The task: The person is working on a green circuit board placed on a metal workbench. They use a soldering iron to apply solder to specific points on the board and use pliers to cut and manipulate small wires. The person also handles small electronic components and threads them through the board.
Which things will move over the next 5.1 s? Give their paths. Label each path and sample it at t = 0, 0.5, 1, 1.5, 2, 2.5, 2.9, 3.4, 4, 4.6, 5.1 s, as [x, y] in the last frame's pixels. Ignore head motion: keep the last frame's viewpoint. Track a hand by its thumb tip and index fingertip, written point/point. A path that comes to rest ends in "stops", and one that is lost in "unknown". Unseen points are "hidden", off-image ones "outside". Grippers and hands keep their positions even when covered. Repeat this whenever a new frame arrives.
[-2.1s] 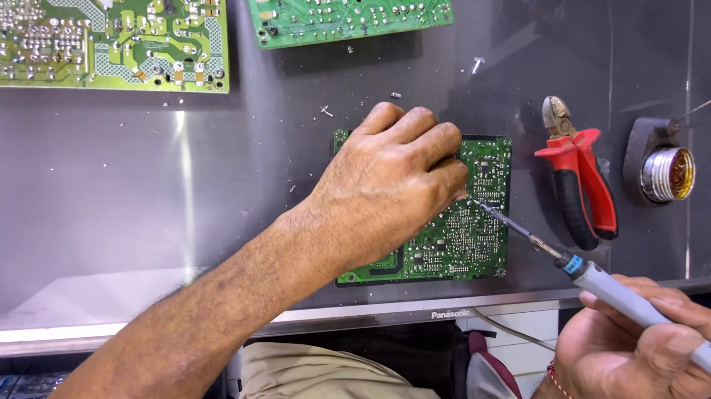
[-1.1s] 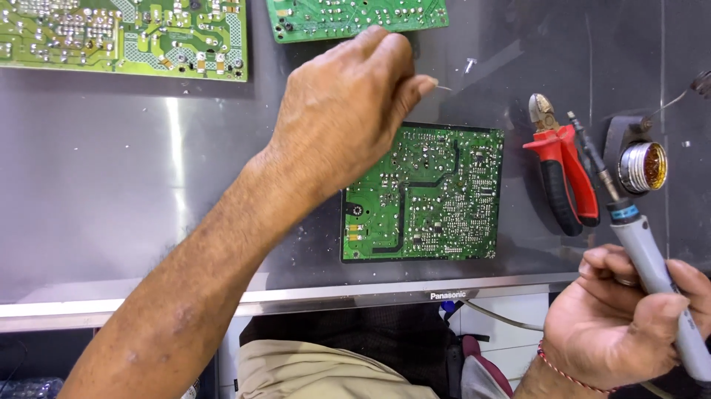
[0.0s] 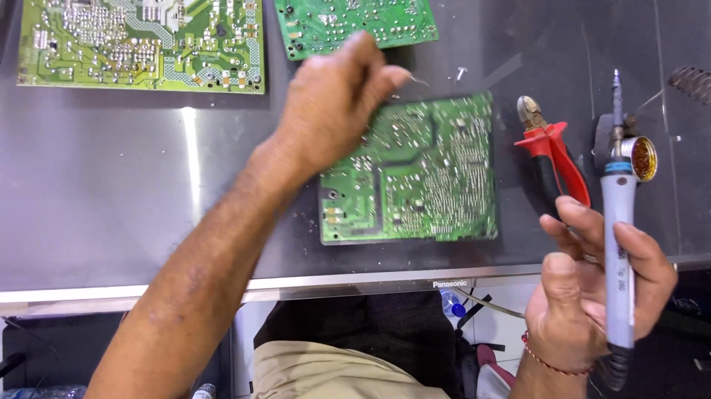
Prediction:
small green circuit board with black border: [407, 172] [400, 152] [385, 197] [386, 195] [386, 195] [386, 195] [386, 195] [386, 195] [386, 195] [386, 195] [355, 189]
grey soldering iron: [619, 216] [666, 242] outside outside outside outside outside outside [706, 193] [696, 204] [696, 204]
thin solder wire: [419, 81] [389, 59] [409, 113] [409, 121] [410, 122] [410, 124] [411, 125] hidden hidden [419, 125] [387, 103]
left hand: [405, 76]/[374, 80] [375, 49]/[338, 69] [405, 107]/[369, 105] [406, 113]/[371, 111] [406, 118]/[374, 116] [407, 118]/[375, 116] [408, 116]/[374, 115] [406, 115]/[374, 115] [408, 119]/[377, 117] [414, 120]/[383, 111] [379, 99]/[352, 97]
right hand: [555, 258]/[626, 231] [639, 329]/[670, 266] outside outside outside [697, 212]/[683, 196] outside outside/[692, 186] [707, 214]/[633, 192] [489, 235]/[499, 221] [491, 204]/[469, 178]

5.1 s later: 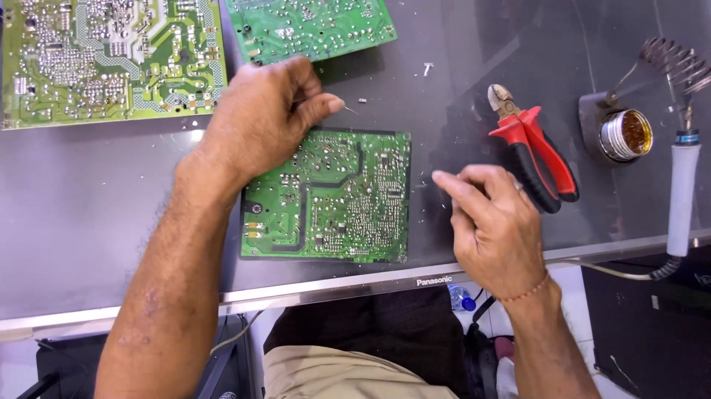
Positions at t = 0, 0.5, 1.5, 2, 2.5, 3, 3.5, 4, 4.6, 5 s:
small green circuit board with black border: [327, 196] [348, 205] [353, 222] stops
thin solder wire: [350, 109] [323, 118] [250, 145] [227, 145] stops
left hand: [340, 106]/[313, 107] [363, 117]/[336, 115] [263, 137]/[246, 150] [223, 230]/[208, 160] [192, 254]/[164, 206] [374, 394]/[383, 343] [429, 387]/[428, 352] [417, 361]/[424, 329] outside/[503, 374] [489, 364]/[494, 337]
right hand: [465, 199]/[438, 175] [492, 219]/[461, 190] [474, 213]/[478, 213] [489, 221]/[484, 213] [468, 207]/[468, 206] [490, 217]/[487, 216] [501, 211]/[499, 236] [510, 217]/[510, 223] [514, 245]/[477, 214] [542, 245]/[528, 208]

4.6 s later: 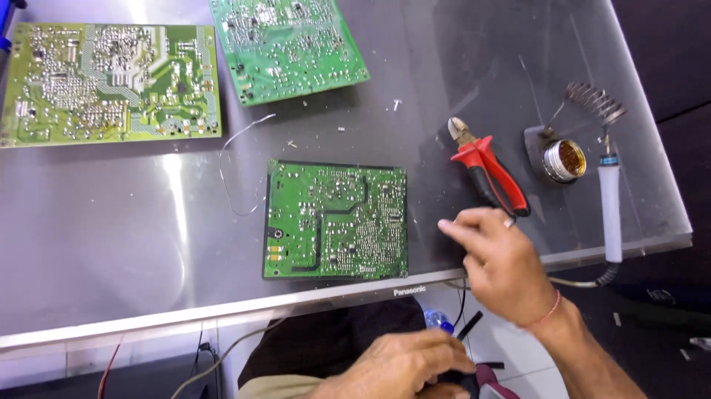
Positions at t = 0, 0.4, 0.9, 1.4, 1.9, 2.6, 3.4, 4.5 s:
tiny electronic component: hidden hidden [450, 276] [422, 311] [406, 272] [376, 178] [380, 198] [383, 223]
left hand: [466, 395]/[472, 367] [456, 350]/[460, 326] [449, 296]/[444, 287] [420, 316]/[424, 322] [403, 288]/[406, 292] [375, 193]/[374, 195] [373, 195]/[364, 218] [374, 258]/[379, 228]
right hand: [476, 249]/[443, 222] [499, 248]/[485, 215] [451, 287]/[454, 280] [424, 325]/[426, 316] [407, 288]/[414, 275] [369, 185]/[386, 184] [379, 202]/[382, 202] [389, 220]/[393, 220]

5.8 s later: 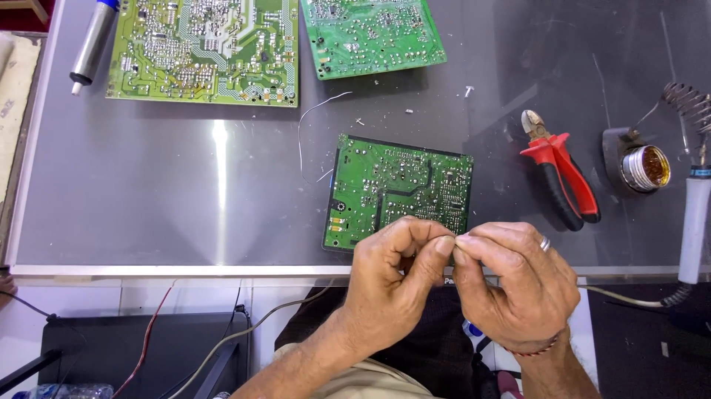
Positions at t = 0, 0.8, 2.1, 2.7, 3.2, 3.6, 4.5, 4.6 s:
small green circuit board with black border: [398, 196] [398, 196] [398, 196] [398, 196] [398, 196] [381, 193] [365, 189] [366, 190]
tiny electronic component: [455, 238] hidden [470, 239] [469, 263] hidden hidden hidden hidden
left hand: [447, 243]/[450, 246] [433, 238]/[437, 252] [469, 237]/[466, 257] [464, 256]/[459, 274] [363, 191]/[369, 200] [297, 180]/[293, 182] [331, 198]/[324, 190] [330, 200]/[324, 189]
right hand: [461, 242]/[464, 240] [502, 226]/[511, 220] [471, 249]/[475, 241] [470, 273]/[479, 266] [452, 197]/[457, 204] [430, 180]/[435, 188] [433, 172]/[429, 188] [435, 173]/[430, 189]

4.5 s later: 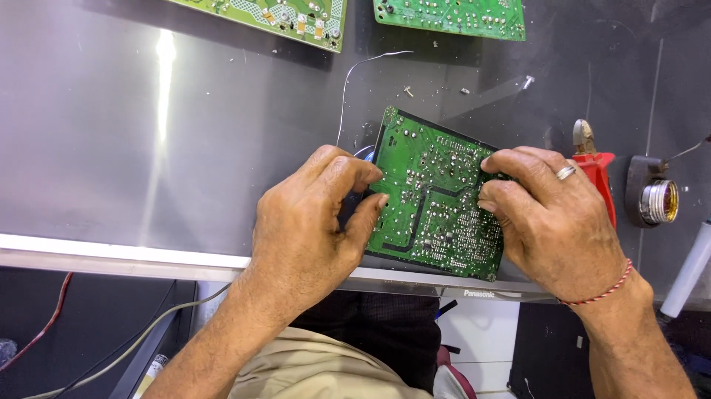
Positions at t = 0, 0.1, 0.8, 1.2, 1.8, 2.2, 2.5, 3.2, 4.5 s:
small green circuit board with black border: [433, 194] [433, 195] [434, 194] [435, 193] [447, 193] [476, 197] stops
left hand: [377, 193]/[373, 182] [376, 195]/[373, 181] [378, 197]/[374, 183] [378, 196]/[375, 183] [387, 188]/[379, 189] [470, 236]/[467, 202] [473, 236]/[465, 201] [477, 237]/[491, 194] [477, 236]/[500, 201]
right hand: [502, 181]/[492, 199] [502, 182]/[492, 200] [487, 201]/[489, 194] [497, 195]/[489, 191] [523, 189]/[519, 176] [501, 251]/[499, 201] [499, 252]/[499, 194] [504, 254]/[499, 197] [505, 258]/[515, 198]

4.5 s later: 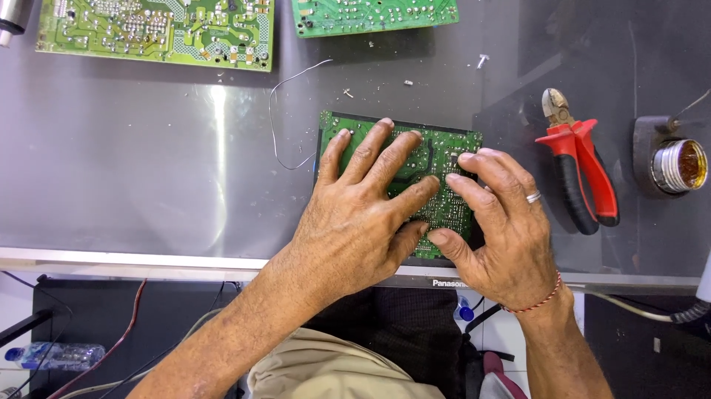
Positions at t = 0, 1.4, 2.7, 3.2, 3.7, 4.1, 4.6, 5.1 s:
small green circuit board with black border: [409, 177] [402, 179] [374, 170] stops
tiny electronic component: hidden hidden hidden hidden [464, 183] [458, 200] [463, 189] [476, 197]
left hand: [419, 221]/[432, 183] [431, 230]/[419, 160] [429, 206]/[438, 192] [432, 209]/[463, 196] [446, 193]/[447, 190] [457, 210]/[443, 222] [458, 195]/[453, 210] [465, 207]/[458, 213]
right hand: [436, 239]/[451, 178] [450, 173]/[442, 184] [471, 203]/[463, 209] [473, 219]/[452, 215] [476, 211]/[483, 192] [458, 208]/[464, 204] [469, 196]/[476, 190] [488, 206]/[490, 198]

